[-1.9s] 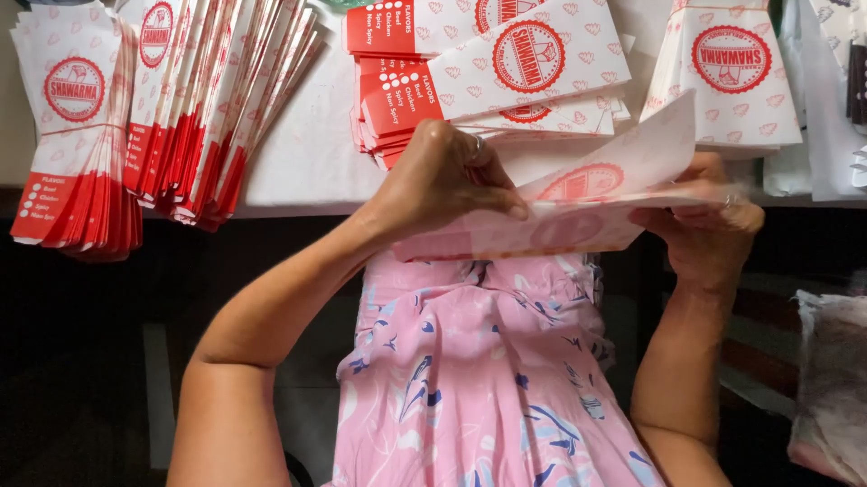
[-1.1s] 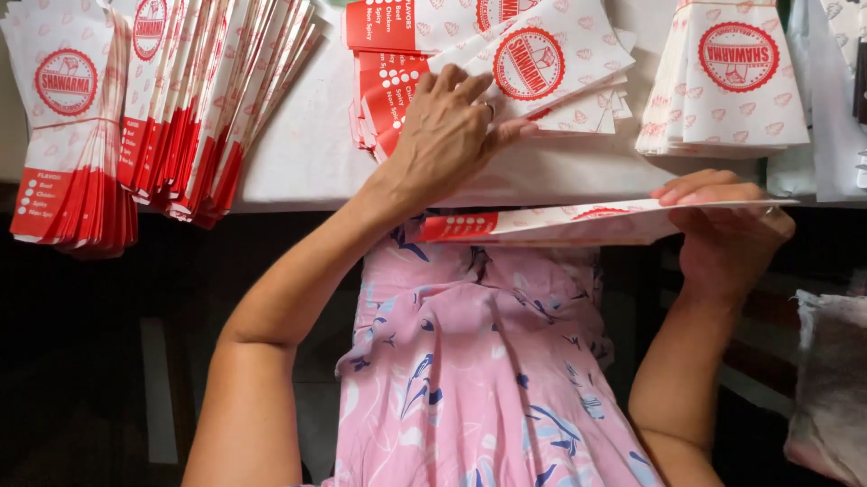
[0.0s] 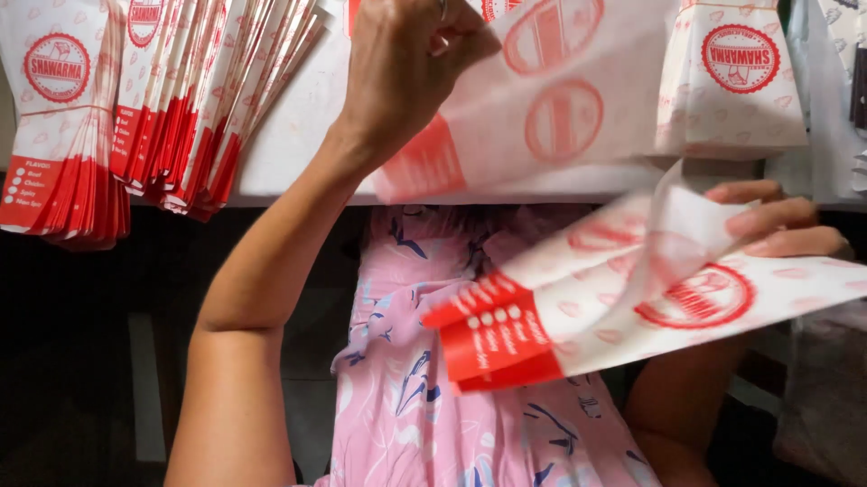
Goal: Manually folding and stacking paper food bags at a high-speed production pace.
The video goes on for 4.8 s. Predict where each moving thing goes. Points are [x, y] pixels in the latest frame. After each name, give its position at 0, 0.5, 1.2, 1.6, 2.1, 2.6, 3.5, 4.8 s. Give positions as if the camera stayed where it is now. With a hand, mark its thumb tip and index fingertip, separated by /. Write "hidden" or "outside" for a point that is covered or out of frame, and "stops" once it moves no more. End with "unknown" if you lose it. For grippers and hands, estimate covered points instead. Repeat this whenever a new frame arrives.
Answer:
bunch of nested paper bags: [637, 298] [614, 233] [615, 324] [589, 254] [595, 200] [583, 202] [574, 237] [596, 271]
shawarma paper bag: [528, 95] [510, 64] hidden hidden hidden hidden hidden hidden
shawarma paper bag: hidden hidden [531, 66] [512, 59] [497, 55] [497, 55] hidden hidden
left hand: [488, 42]/[480, 40] [548, 147]/[502, 158] [483, 9]/[489, 1] [516, 103]/[505, 79] [521, 206]/[523, 196] [525, 214]/[512, 198] [557, 143]/[481, 161] [554, 245]/[539, 224]
right hand: [783, 289]/[766, 252] [732, 231]/[719, 229] [738, 317]/[714, 298] [674, 236]/[682, 227] [653, 209]/[740, 159] [650, 218]/[697, 218] [652, 216]/[668, 209] [710, 240]/[680, 238]

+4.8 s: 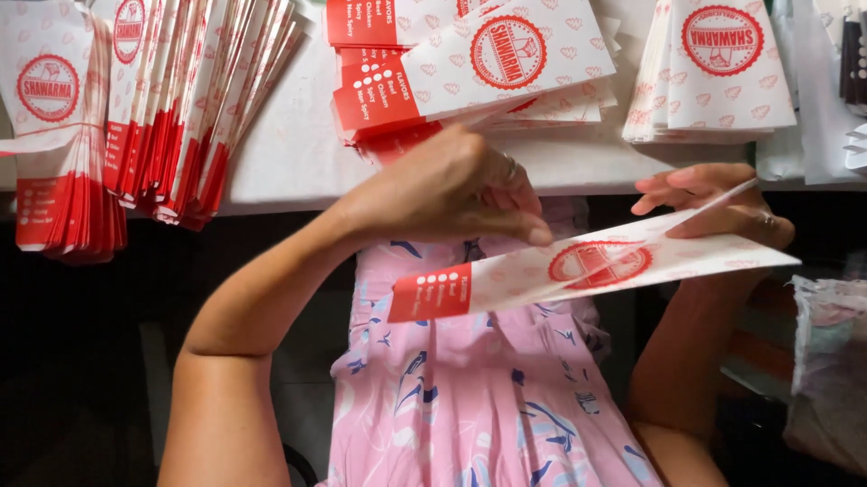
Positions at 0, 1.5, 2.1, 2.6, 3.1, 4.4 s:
bunch of nested paper bags: [589, 268] [620, 318] [582, 211] [566, 204] [582, 241] [592, 258]
shawarma paper bag: hidden [500, 66] [481, 60] [481, 60] hidden hidden
left hand: [542, 242]/[529, 222] [454, 47]/[448, 56] [510, 221]/[512, 209] [485, 160]/[495, 150] [484, 108]/[455, 109] [461, 76]/[466, 67]
right hand: [706, 233]/[676, 232] [763, 308]/[718, 279] [639, 213]/[705, 163] [628, 249]/[695, 198] [663, 225]/[677, 219] [664, 243]/[706, 264]

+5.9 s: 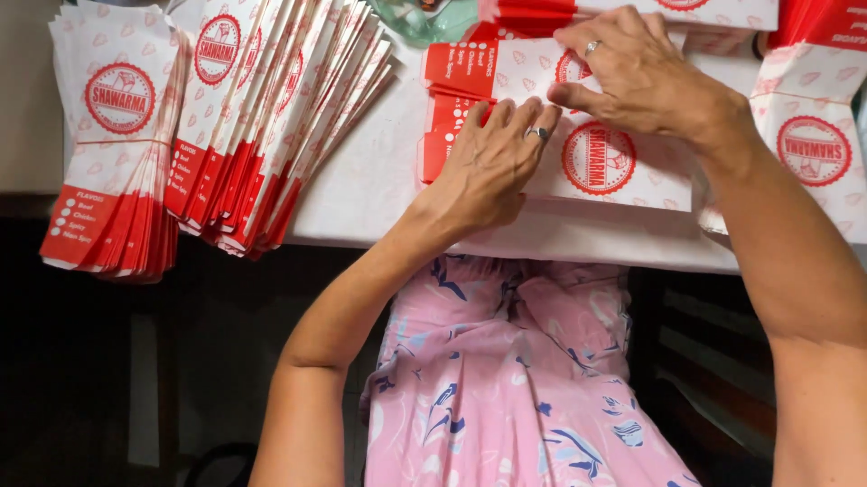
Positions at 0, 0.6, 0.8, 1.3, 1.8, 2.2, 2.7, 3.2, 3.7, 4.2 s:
stack of red and white paper bags: [562, 146] [561, 150] [565, 155] [544, 174] [536, 182] [531, 188] [500, 208] stops
bunch of nested paper bags: hidden hidden hidden hidden hidden hidden hidden [223, 74] [585, 225] [617, 251]
left hand: [510, 183]/[546, 106] [508, 172]/[551, 111] [511, 171]/[554, 114] [495, 172]/[515, 87] [488, 165]/[529, 90] [566, 208]/[545, 125] [265, 55]/[243, 62] [231, 58]/[210, 123] [468, 199]/[464, 196] [536, 227]/[535, 224]
right hand: [558, 96]/[561, 39] [526, 81]/[561, 51] [527, 74]/[535, 63] [582, 235]/[529, 86] [621, 194]/[551, 87] [569, 186]/[571, 114] [576, 188]/[585, 105] [587, 198]/[574, 115] [719, 201]/[829, 85] [708, 262]/[820, 236]

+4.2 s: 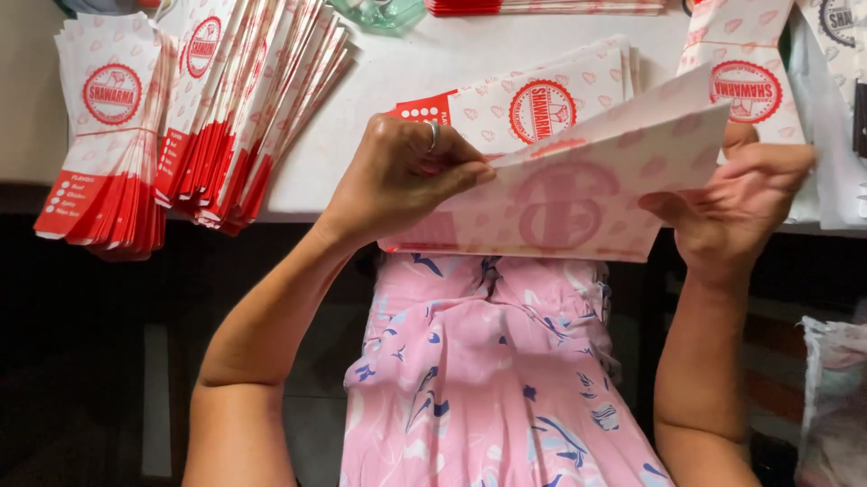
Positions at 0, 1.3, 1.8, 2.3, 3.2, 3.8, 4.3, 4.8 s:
stack of red and white paper bags: [515, 111] [515, 111] [515, 111] [515, 111] [515, 111] [529, 123] [534, 139] [536, 126]
bunch of nested paper bags: [562, 196] [589, 233] [595, 233] [614, 302] [542, 215] hidden hidden hidden
shawarma paper bag: hidden hidden [589, 236] [553, 154] [522, 96] hidden hidden hidden
left hand: [483, 173]/[483, 172] [532, 223]/[533, 214] [528, 234]/[528, 225] [517, 108]/[520, 104] [472, 299]/[509, 173] [326, 136]/[222, 25] [472, 155]/[503, 72] [470, 145]/[499, 68]
right hand: [650, 206]/[743, 168] [659, 224]/[677, 208] [663, 230]/[737, 208] [697, 258]/[784, 237] [621, 183]/[620, 162] [583, 183]/[544, 47] [591, 201]/[532, 75] [590, 161]/[528, 66]

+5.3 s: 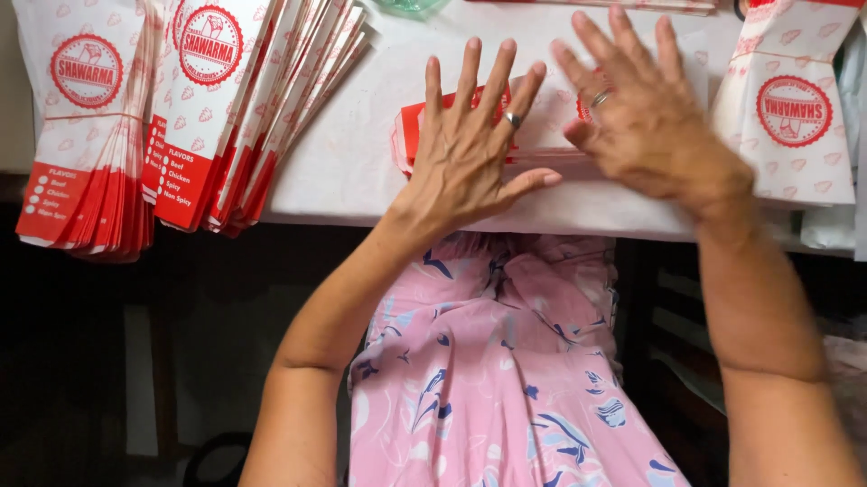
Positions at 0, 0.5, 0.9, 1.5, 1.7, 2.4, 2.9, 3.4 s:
stack of red and white paper bags: [545, 122] [545, 122] [544, 120] [538, 125] [541, 35] [601, 37] [588, 39] [592, 50]
left hand: [564, 177]/[538, 68] [531, 167]/[521, 100] [535, 157]/[523, 88] [482, 152]/[433, 118] [390, 109]/[246, 81] [570, 111]/outside [565, 113]/outside [566, 128]/outside
right hand: [558, 130]/[556, 44] [536, 143]/[539, 80] [574, 103]/[548, 61] [583, 116]/[563, 77] [596, 58]/[614, 13] [535, 126]/[612, 28] [535, 164]/outside unknown

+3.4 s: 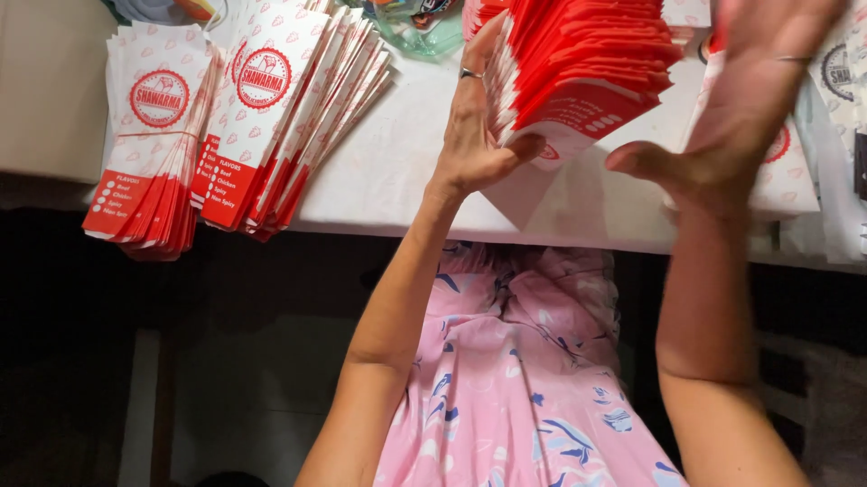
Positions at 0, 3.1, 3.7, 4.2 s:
stack of red and white paper bags: [569, 84] [598, 24] [638, 92] [599, 122]
thick stack of folded paper bags: [474, 16] [592, 34] [638, 91] [600, 109]
left hand: [552, 149]/[514, 24] [584, 46]/[594, 66] [585, 145]/[550, 57] [573, 184]/[547, 53]

